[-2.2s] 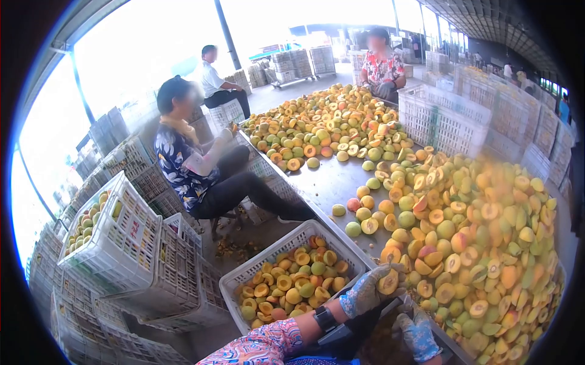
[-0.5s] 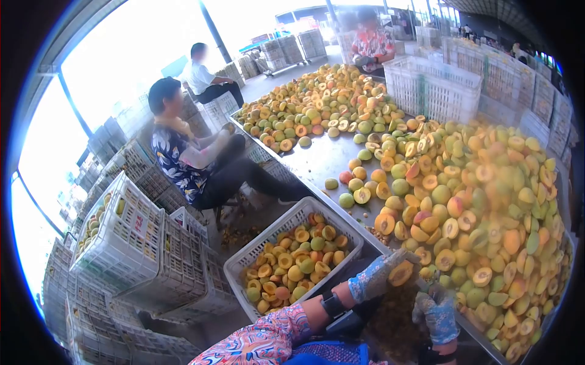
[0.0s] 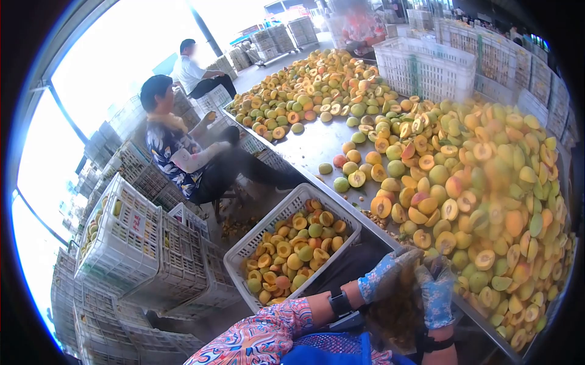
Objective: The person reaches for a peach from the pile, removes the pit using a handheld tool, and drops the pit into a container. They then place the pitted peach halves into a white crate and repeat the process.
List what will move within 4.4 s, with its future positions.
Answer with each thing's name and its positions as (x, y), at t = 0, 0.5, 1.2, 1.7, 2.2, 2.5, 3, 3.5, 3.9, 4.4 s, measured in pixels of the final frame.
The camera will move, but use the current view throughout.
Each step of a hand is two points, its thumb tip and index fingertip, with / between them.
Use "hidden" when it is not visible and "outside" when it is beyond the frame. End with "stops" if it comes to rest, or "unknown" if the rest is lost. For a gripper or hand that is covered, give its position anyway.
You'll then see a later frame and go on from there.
metal pitting tool: (433, 266) (437, 261) (439, 260) (426, 266) (426, 263) (414, 268) (418, 263) (398, 275) (393, 277) (404, 263)
yellow peach half: (409, 266) (412, 259) (386, 238) (293, 154) (380, 249) (385, 255) (393, 262) (398, 260) (401, 263) (395, 247)
left hand: (415, 261)/(423, 253) (415, 254)/(421, 245) (383, 220)/(391, 217) (282, 139)/(293, 132) (380, 234)/(389, 233) (386, 241)/(395, 238) (394, 246)/(405, 244) (394, 240)/(407, 241) (399, 249)/(406, 244) (395, 227)/(401, 225)
right hand: (417, 271)/(425, 265) (418, 270)/(425, 263) (419, 271)/(425, 267) (414, 265)/(417, 260) (412, 268)/(416, 263) (403, 274)/(406, 268) (404, 274)/(408, 267) (390, 281)/(403, 276) (387, 281)/(399, 276) (394, 275)/(404, 272)

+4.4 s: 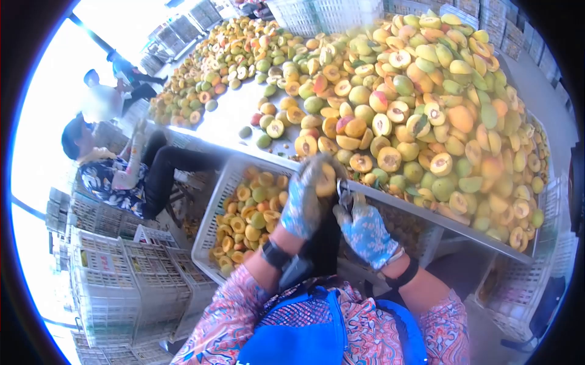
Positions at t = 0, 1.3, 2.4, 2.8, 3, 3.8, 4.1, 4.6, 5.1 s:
metal pitting tool: (344, 193) (343, 202) (346, 208) (363, 209) (372, 228) (380, 204) (351, 198) (349, 207) (347, 212)
yellow peach half: (324, 180) (337, 189) (344, 191) (350, 185) (288, 194) hidden hidden hidden hidden
orange peach half: (306, 146) (306, 146) (306, 146) (306, 146) (306, 146) (312, 152) (343, 190) (342, 195) (351, 194)
peach pit: hidden (340, 191) (352, 194) (357, 196) (365, 220) hidden hidden hidden hidden
left hand: (314, 159)/(323, 155) (325, 174)/(340, 167) (334, 184)/(350, 175) (333, 167)/(353, 166) (280, 178)/(293, 176) (317, 161)/(314, 141) (332, 165)/(355, 172) (326, 165)/(353, 179) (339, 174)/(356, 177)
right hand: (337, 210)/(349, 203) (337, 214)/(349, 203) (339, 220)/(349, 227) (361, 218)/(365, 230) (367, 239)/(372, 221) (374, 224)/(381, 220) (347, 215)/(358, 203) (341, 221)/(356, 208) (340, 221)/(347, 212)

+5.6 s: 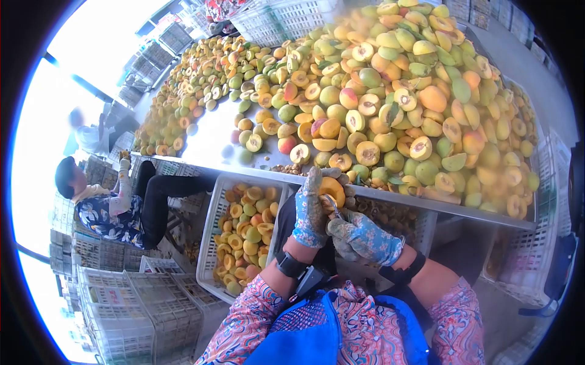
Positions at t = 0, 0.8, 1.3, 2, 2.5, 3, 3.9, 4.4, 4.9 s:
metal pitting tool: (334, 209) (329, 232) (345, 208) (353, 186) (339, 191) (338, 204) (342, 208) (348, 211) (374, 231)
orange peach half: (331, 193) (279, 219) hidden hidden hidden hidden hidden hidden hidden
pale yellow peach half: (300, 154) (300, 154) (300, 154) (337, 201) (320, 191) (333, 194) (337, 195) (342, 199) (311, 195)
left hand: (310, 171)/(333, 172) (278, 197)/(291, 193) (301, 159)/(295, 141) (337, 185)/(342, 178) (306, 175)/(322, 170) (321, 182)/(336, 177) (327, 186)/(339, 177) (332, 187)/(346, 182) (299, 177)/(311, 177)
right hand: (329, 224)/(328, 230) (332, 248)/(334, 228) (345, 228)/(350, 212) (343, 199)/(350, 191) (338, 210)/(344, 199) (330, 214)/(339, 202) (338, 214)/(336, 227) (345, 214)/(344, 231) (372, 241)/(377, 232)

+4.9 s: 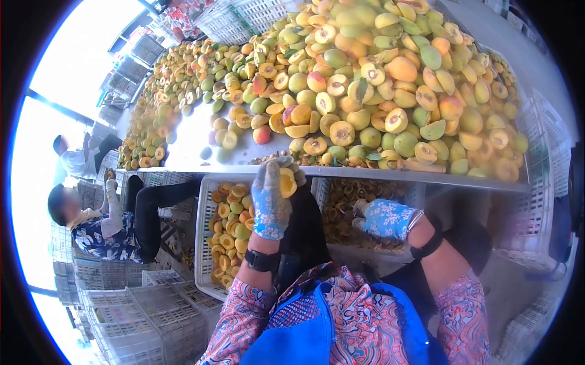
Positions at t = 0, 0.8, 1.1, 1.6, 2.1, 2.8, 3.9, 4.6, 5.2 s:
metal pitting tool: (357, 211) (321, 189) (307, 174) (309, 185) (306, 192) (314, 191) hidden hidden hidden
red-skinned peach half: (262, 135) (262, 137) (289, 167) (303, 171) (295, 175) (303, 174) (259, 200) hidden hidden
left hand: (270, 165)/(283, 164) (265, 133)/(264, 128) (266, 151)/(290, 148) (282, 157)/(301, 153) (294, 162)/(303, 154) (292, 154)/(316, 150) (264, 188)/(274, 183) (254, 262)/(247, 253) (247, 262)/(244, 254)
right hand: (356, 221)/(361, 212) (327, 205)/(331, 197) (305, 193)/(313, 178) (303, 200)/(309, 182) (300, 203)/(302, 207) (322, 195)/(318, 213) (359, 219)/(356, 210) (344, 229)/(352, 217) (341, 231)/(348, 214)

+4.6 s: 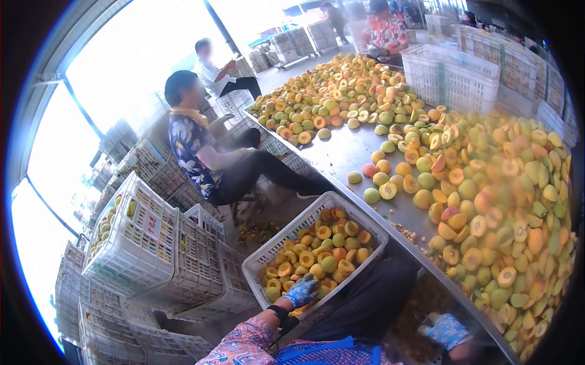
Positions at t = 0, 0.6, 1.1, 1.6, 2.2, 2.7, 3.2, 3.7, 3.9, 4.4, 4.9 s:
metal pitting tool: hidden hidden hidden hidden hidden hidden (420, 319) (438, 292) (438, 291) (443, 293) (465, 285)
left hand: (318, 295)/(319, 283) (314, 291)/(317, 282) (318, 299)/(318, 288) (315, 310)/(316, 305) (317, 313)/(318, 303) (317, 312)/(316, 305) (318, 312)/(315, 308) (326, 291)/(322, 289) (381, 228)/(385, 223) (401, 178)/(404, 173) (422, 212)/(433, 191)
right hand: (420, 330)/(428, 324) (416, 329)/(426, 320) (416, 328)/(425, 319) (415, 328)/(425, 319) (414, 328)/(423, 319) (414, 328)/(423, 320) (416, 326)/(424, 322) (437, 305)/(445, 296) (435, 304)/(444, 294) (438, 308)/(446, 296) (457, 297)/(454, 293)

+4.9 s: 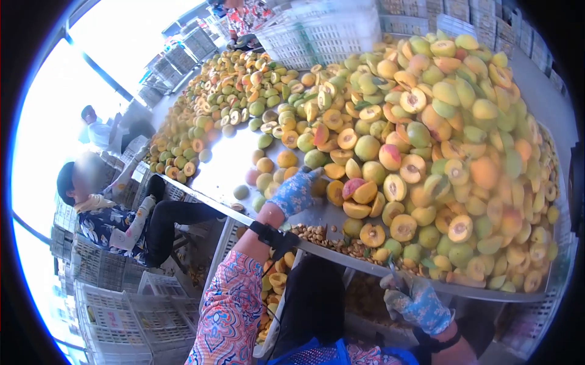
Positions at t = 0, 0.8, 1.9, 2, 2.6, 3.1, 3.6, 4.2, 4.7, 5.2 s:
metal pitting tool: (396, 276) hidden (223, 49) (252, 81) hidden hidden hidden hidden hidden hidden
yellow peach half: hidden hidden (133, 105) (95, 87) hidden hidden hidden hidden hidden hidden
left hand: (319, 199)/(322, 171) (321, 215)/(323, 194) (129, 57)/(198, 71) (90, 46)/(151, 44) unknown
right hand: (387, 298)/(385, 289) (407, 279)/(405, 272) (149, 81)/(240, 84) (194, 134)/(254, 127) unknown

